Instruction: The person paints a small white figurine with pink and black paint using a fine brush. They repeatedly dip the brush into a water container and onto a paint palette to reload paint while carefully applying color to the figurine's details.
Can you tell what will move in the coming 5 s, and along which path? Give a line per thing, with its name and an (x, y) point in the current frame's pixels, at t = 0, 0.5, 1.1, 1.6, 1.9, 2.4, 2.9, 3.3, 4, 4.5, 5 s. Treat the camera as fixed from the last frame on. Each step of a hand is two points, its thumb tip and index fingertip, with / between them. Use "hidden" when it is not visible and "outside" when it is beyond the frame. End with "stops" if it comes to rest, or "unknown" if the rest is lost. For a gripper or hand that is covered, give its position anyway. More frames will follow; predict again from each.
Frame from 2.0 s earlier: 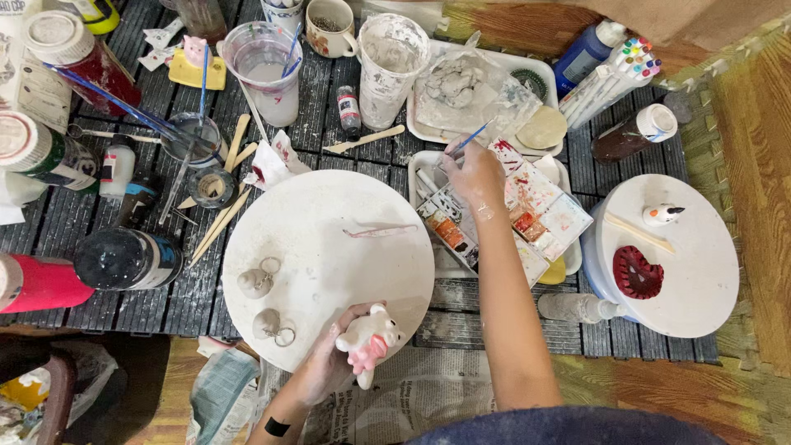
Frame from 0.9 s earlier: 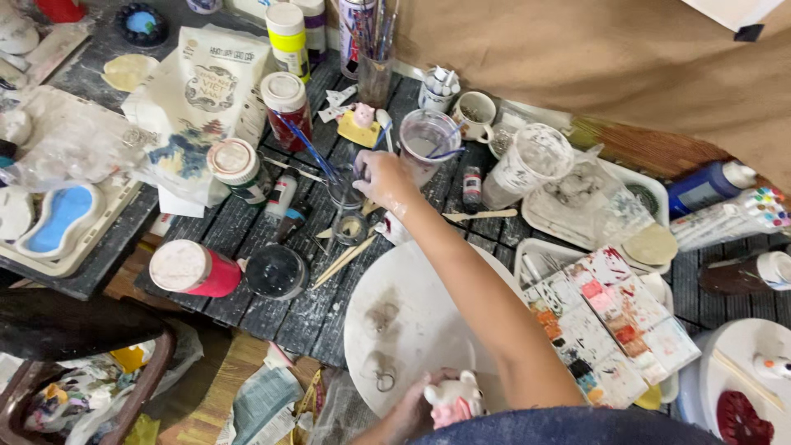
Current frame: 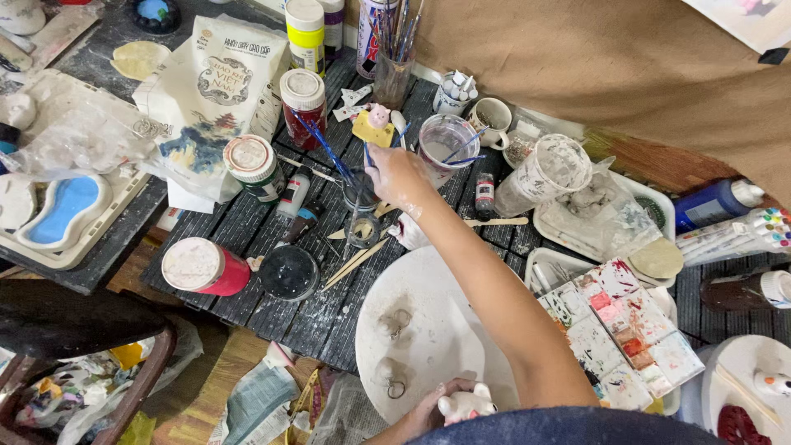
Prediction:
white and pink figurine: (467, 405) (464, 406) (463, 411) (462, 411) (460, 414) (453, 417) stops
blue-handled fine paintbrush: (368, 158) (377, 164) (415, 146) (419, 150) (433, 162) (684, 318) (678, 328) (682, 330) (680, 332) (702, 346) (617, 382)
left hand: (443, 385)/(476, 390) (440, 381)/(473, 391) (439, 379)/(474, 389) (438, 381)/(473, 387) (437, 382)/(471, 387) (428, 381)/(466, 390) (424, 374)/(461, 381) stops
right hand: (369, 169)/(369, 151) (373, 171)/(376, 166) (402, 153)/(410, 151) (406, 160)/(410, 160) (420, 164)/(426, 160) (679, 313)/(680, 316) (678, 325)/(680, 324) (679, 325)/(680, 326) (676, 329)/(678, 328) (707, 343)/(699, 341) (620, 379)/(608, 368)

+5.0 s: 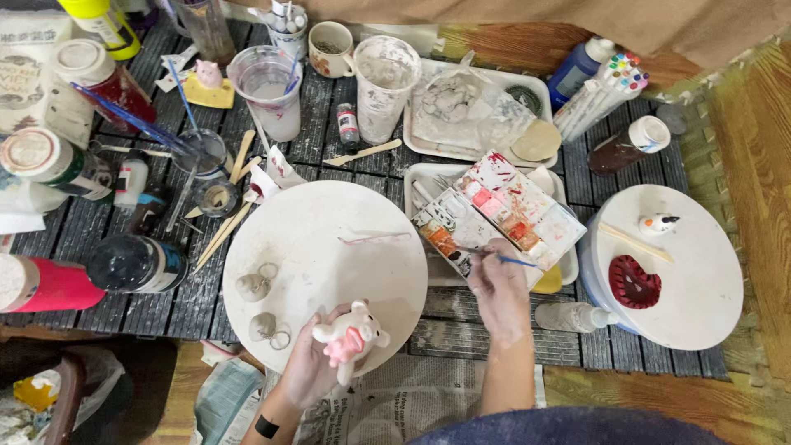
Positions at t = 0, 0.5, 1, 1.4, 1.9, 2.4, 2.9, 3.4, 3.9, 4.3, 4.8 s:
white and pink figurine: (350, 337) (349, 309) (349, 304) (350, 309) (350, 310) (352, 309) (352, 308) (352, 309) (350, 309) (352, 303) (359, 303)
blue-handled fine paintbrush: (497, 257) (443, 269) (439, 288) (440, 273) (438, 275) (436, 276) (437, 280) (439, 283) (442, 288) (419, 209) (216, 106)
left hand: (317, 311)/(362, 305) (312, 294)/(349, 277) (311, 295)/(346, 274) (312, 299)/(354, 277) (314, 300)/(353, 277) (316, 300)/(354, 277) (316, 302)/(353, 278) (316, 301)/(355, 279) (317, 301)/(354, 278) (311, 293)/(351, 271) (323, 289)/(361, 275)
right hand: (497, 254)/(488, 247) (414, 267)/(408, 266) (396, 280)/(397, 276) (399, 273)/(396, 272) (393, 274)/(388, 276) (389, 275)/(385, 273) (388, 275)/(387, 274) (391, 276)/(389, 274) (393, 280)/(391, 278) (390, 212)/(390, 204) (196, 126)/(196, 113)

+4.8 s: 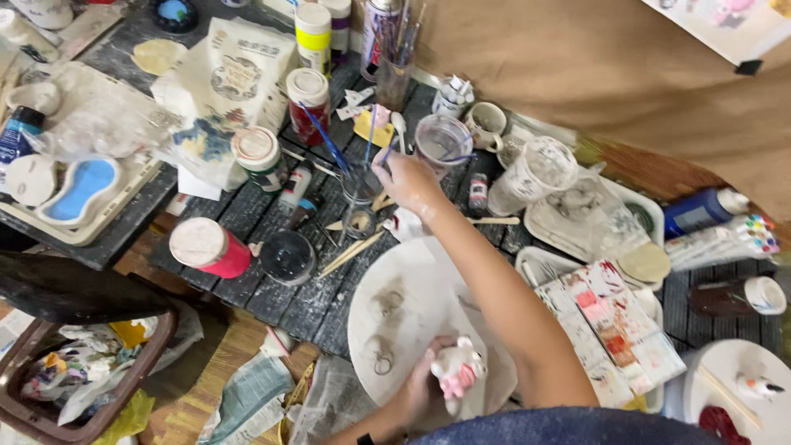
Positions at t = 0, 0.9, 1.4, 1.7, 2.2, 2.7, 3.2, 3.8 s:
blue-handled fine paintbrush: (387, 155) (366, 137) (379, 135) (367, 149) (335, 144) stops
wooden-handled fine paintbrush: hidden hidden hidden (363, 138) (452, 134) (638, 324) (669, 344) (670, 364)
right hand: (376, 169)/(381, 159) (356, 150)/(361, 140) (371, 146)/(368, 142) (360, 139)/(360, 136) (464, 124)/(459, 122) (657, 318)/(657, 319) (675, 338)/(677, 341) (659, 354)/(660, 356)

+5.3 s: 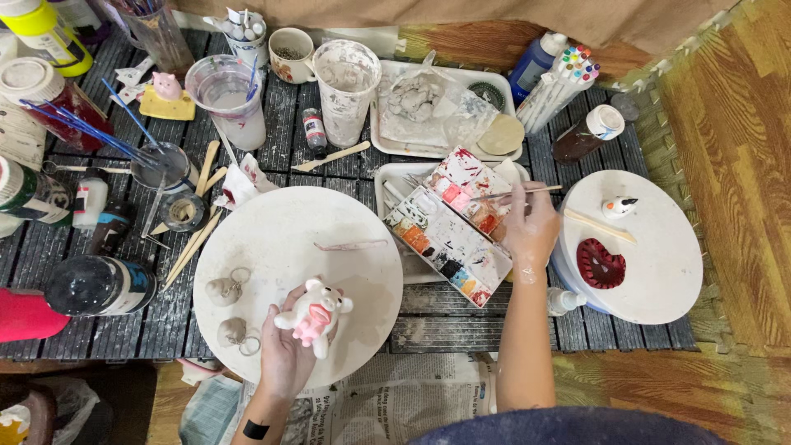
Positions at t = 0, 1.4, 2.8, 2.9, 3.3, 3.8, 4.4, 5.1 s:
white and pink figurine: (314, 315) (324, 320) stops
wooden-handled fine paintbrush: (517, 193) (394, 284) (414, 301) stops
left hand: (273, 301)/(317, 281) (284, 307)/(330, 289) (292, 311)/(337, 294) stops
right hand: (515, 186)/(516, 188) (384, 281)/(369, 280) (368, 297)/(369, 293) stops

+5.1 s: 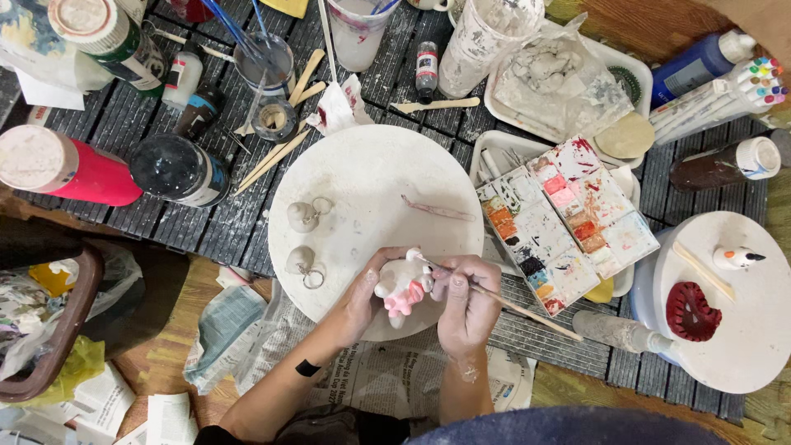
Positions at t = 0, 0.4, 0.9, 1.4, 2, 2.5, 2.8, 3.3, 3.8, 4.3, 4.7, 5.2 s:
white and pink figurine: (403, 284) (404, 285) (403, 284) (404, 285) (403, 286) (403, 285) (403, 284) (403, 285) (403, 284) (405, 285) (396, 282) (385, 276)
wooden-handled fine paintbrush: (503, 300) (501, 298) (501, 301) (498, 306) (502, 300) (501, 296) (498, 296) (499, 298) (499, 299) (496, 304) (552, 308) (612, 332)
left hand: (371, 265)/(411, 255) (372, 265)/(411, 255) (373, 263)/(412, 255) (374, 266)/(412, 255) (372, 265)/(410, 256) (374, 267)/(411, 255) (374, 266)/(411, 255) (373, 266)/(410, 255) (374, 266)/(411, 255) (375, 267)/(411, 254) (359, 257)/(405, 252) (345, 244)/(397, 244)
right hand: (458, 276)/(459, 269) (454, 273)/(455, 269) (457, 276)/(458, 267) (450, 276)/(452, 270) (457, 278)/(460, 269) (454, 274)/(456, 269) (451, 272)/(454, 267) (459, 273)/(461, 266) (457, 276)/(459, 267) (451, 276)/(455, 271) (528, 285)/(520, 276) (608, 308)/(609, 304)

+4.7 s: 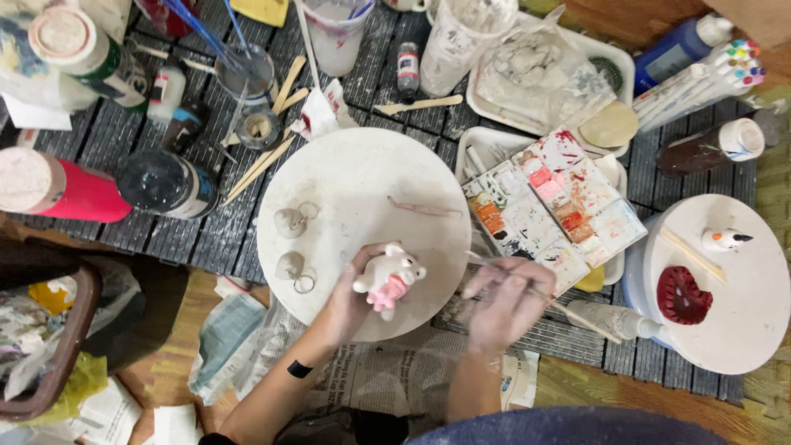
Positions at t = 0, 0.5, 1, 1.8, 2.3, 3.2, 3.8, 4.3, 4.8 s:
white and pink figurine: (389, 278) (379, 273) (378, 275) (378, 274) (378, 274) (376, 266) stops
wooden-handled fine paintbrush: (544, 298) (607, 320) (624, 246) (614, 194) (567, 233) (477, 306) (465, 311) stops
left hand: (351, 255)/(397, 249) (337, 243)/(389, 241) (336, 244)/(389, 241) (338, 247)/(386, 244) (333, 249)/(385, 246) (332, 246)/(390, 245) (340, 257)/(374, 236) (346, 260)/(372, 237) (347, 262)/(371, 236)
right hand: (519, 276)/(511, 267) (602, 296)/(603, 292) (607, 227)/(609, 230) (604, 186)/(611, 192) (601, 247)/(583, 235) (449, 286)/(450, 282) (435, 285)/(439, 281) stops

